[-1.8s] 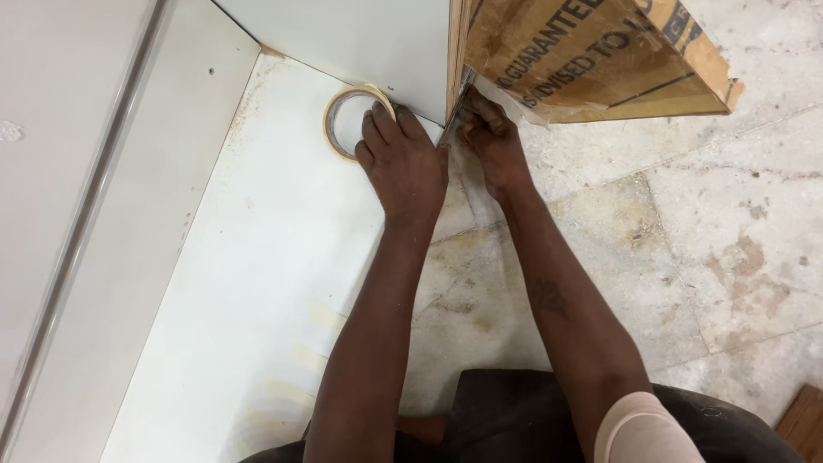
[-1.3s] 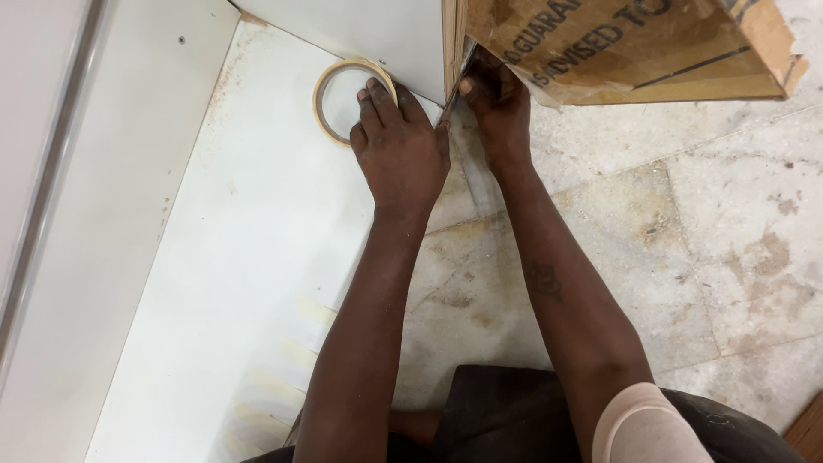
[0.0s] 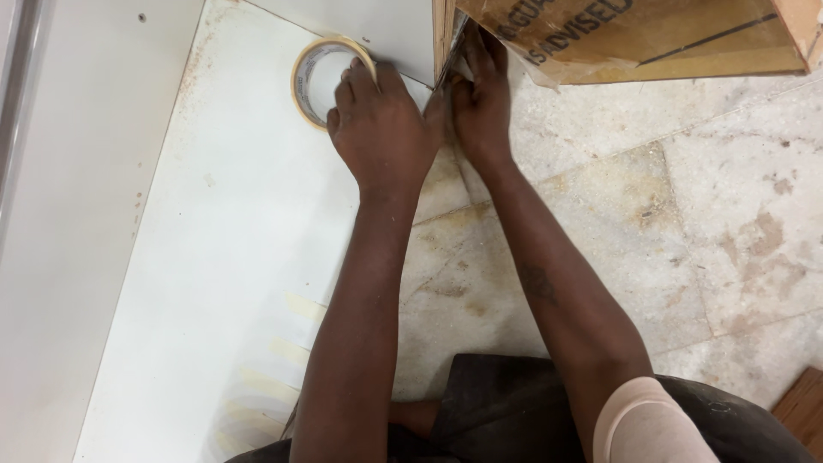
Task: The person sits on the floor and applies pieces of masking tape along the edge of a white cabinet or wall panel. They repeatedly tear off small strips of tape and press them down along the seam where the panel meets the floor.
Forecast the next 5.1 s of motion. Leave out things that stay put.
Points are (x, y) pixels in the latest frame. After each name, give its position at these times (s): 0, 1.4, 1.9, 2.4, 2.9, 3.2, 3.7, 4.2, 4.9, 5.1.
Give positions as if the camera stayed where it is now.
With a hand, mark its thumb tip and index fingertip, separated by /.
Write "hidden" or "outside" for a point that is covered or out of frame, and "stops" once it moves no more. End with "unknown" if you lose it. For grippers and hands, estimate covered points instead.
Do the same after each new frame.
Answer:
left hand: (435, 96)/(384, 76) (441, 82)/(382, 81) (442, 88)/(382, 74) (442, 88)/(384, 72) (445, 77)/(382, 70) (449, 78)/(385, 72) (446, 74)/(386, 76) stops
right hand: (464, 79)/(471, 20) (493, 40)/(486, 38) (507, 65)/(508, 60) (502, 21)/outside (544, 8)/outside (480, 22)/(485, 18) (466, 22)/(481, 26) (466, 37)/(468, 22) (465, 85)/(467, 16) (467, 81)/(467, 13)

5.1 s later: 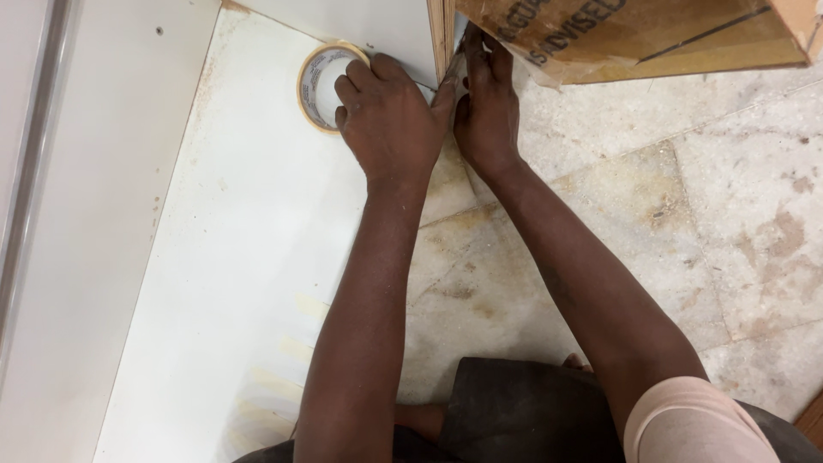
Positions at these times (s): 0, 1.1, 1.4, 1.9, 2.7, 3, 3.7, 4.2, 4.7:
roll of masking tape: (336, 86) (362, 431) outside (391, 377) hidden hidden hidden hidden (244, 172)
strip of masking tape: hidden hidden hidden hidden (475, 177) (475, 181) (454, 208) (517, 169) (494, 65)
left hand: (447, 85)/(386, 86) (401, 354)/(347, 282) (425, 389)/(398, 328) (428, 322)/(412, 254) (438, 166)/(439, 163) (441, 184)/(444, 177) (412, 191)/(401, 195) (215, 184)/(217, 181) (278, 169)/(276, 145)
right hand: (474, 92)/(474, 25) (431, 293)/(410, 253) (440, 334)/(450, 317) (470, 299)/(476, 285) (496, 170)/(492, 171) (506, 167)/(500, 168) (497, 204)/(495, 204) (563, 177)/(559, 179) (505, 76)/(502, 62)

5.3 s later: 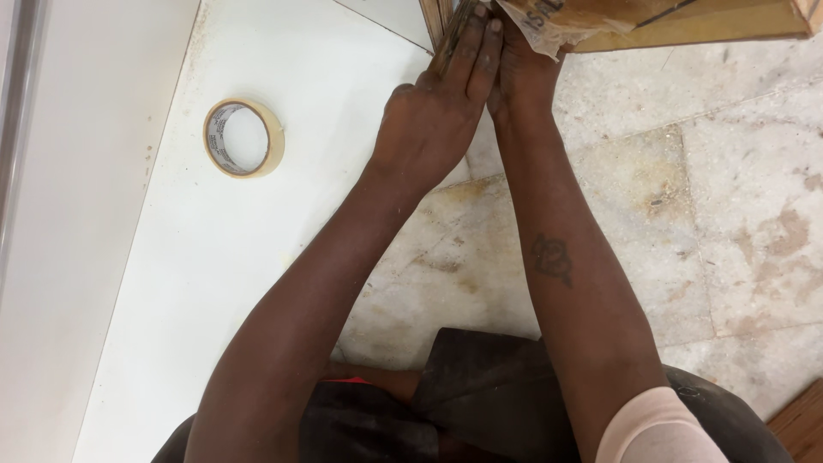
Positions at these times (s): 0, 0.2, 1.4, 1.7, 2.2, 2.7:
left hand: (454, 87)/(487, 19) (451, 83)/(475, 12) (468, 80)/(488, 21) (468, 80)/(486, 23) (465, 73)/(492, 18) (462, 76)/(486, 19)
right hand: (505, 9)/outside (504, 6)/(517, 1) (502, 10)/(488, 8) (500, 15)/(485, 13) (490, 20)/(474, 16) (475, 23)/(467, 28)

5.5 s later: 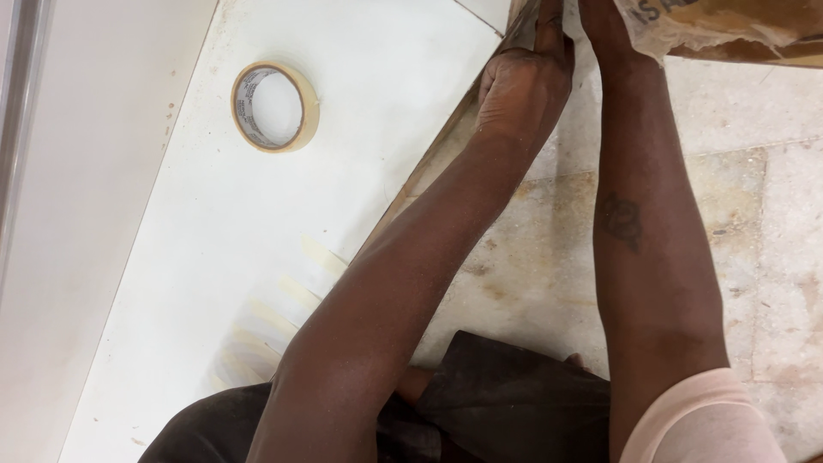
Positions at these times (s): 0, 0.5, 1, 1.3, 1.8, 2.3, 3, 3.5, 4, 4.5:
left hand: (509, 67)/(539, 16) (530, 61)/(553, 14) (516, 95)/(515, 87) (510, 81)/(518, 66) (511, 98)/(527, 72) (542, 90)/(557, 24) (516, 114)/(546, 60) (456, 142)/(459, 87) (459, 122)/(457, 62) (458, 124)/(464, 52)

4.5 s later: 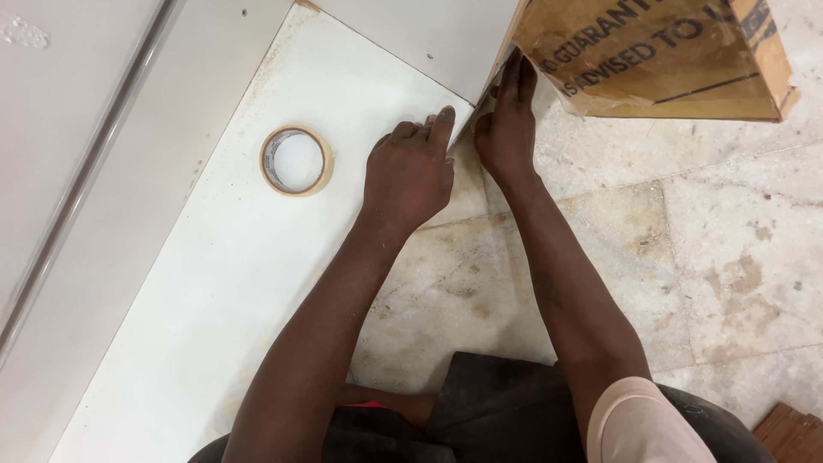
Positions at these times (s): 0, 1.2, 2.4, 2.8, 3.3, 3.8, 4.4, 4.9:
roll of masking tape: (296, 159) (296, 159) (358, 243) (419, 323) (417, 351) (397, 322) (406, 324) (407, 300)
left hand: (444, 162)/(444, 110) (431, 153)/(441, 114) (373, 282)/(357, 265) (431, 368)/(430, 341) (438, 380)/(432, 347) (420, 351)/(406, 311) (414, 339)/(433, 299) (406, 324)/(426, 270)
right hand: (497, 116)/(520, 49) (493, 112)/(509, 58) (481, 283)/(477, 287) (480, 330)/(475, 328) (432, 369)/(439, 357) (445, 334)/(460, 333) (450, 312)/(468, 317) (453, 319)/(471, 324)

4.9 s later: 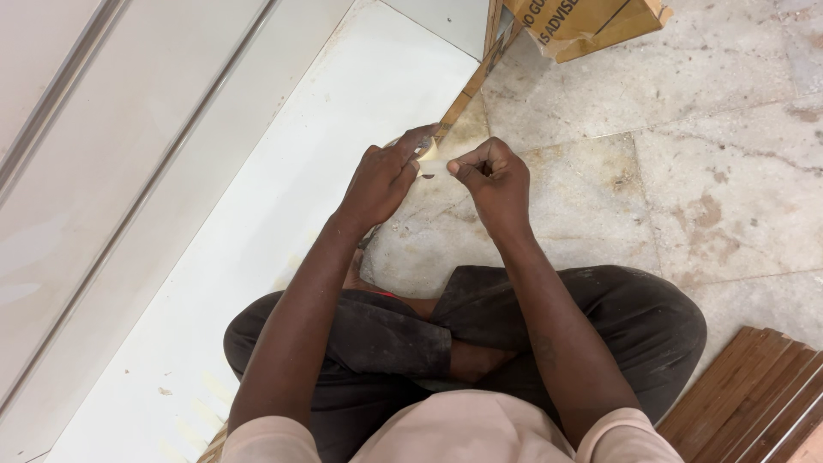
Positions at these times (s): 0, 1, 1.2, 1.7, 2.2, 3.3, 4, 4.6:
roll of masking tape: (418, 149) (420, 140) (413, 150) (399, 160) (343, 149) (337, 116) stops
strip of masking tape: hidden (436, 158) (440, 158) (424, 165) (508, 119) (478, 69) stops
left hand: (416, 164)/(432, 126) (412, 156)/(436, 106) (412, 158)/(432, 110) (403, 159)/(423, 119) (334, 132)/(339, 94) (475, 60)/(472, 54) (486, 50)/(479, 49) (483, 48)/(474, 51)
right hand: (450, 163)/(463, 168) (454, 157)/(468, 164) (459, 154)/(472, 161) (442, 165)/(455, 172) (539, 124)/(546, 133) (485, 78)/(481, 84) (468, 75)/(465, 77) (465, 76)/(462, 79)

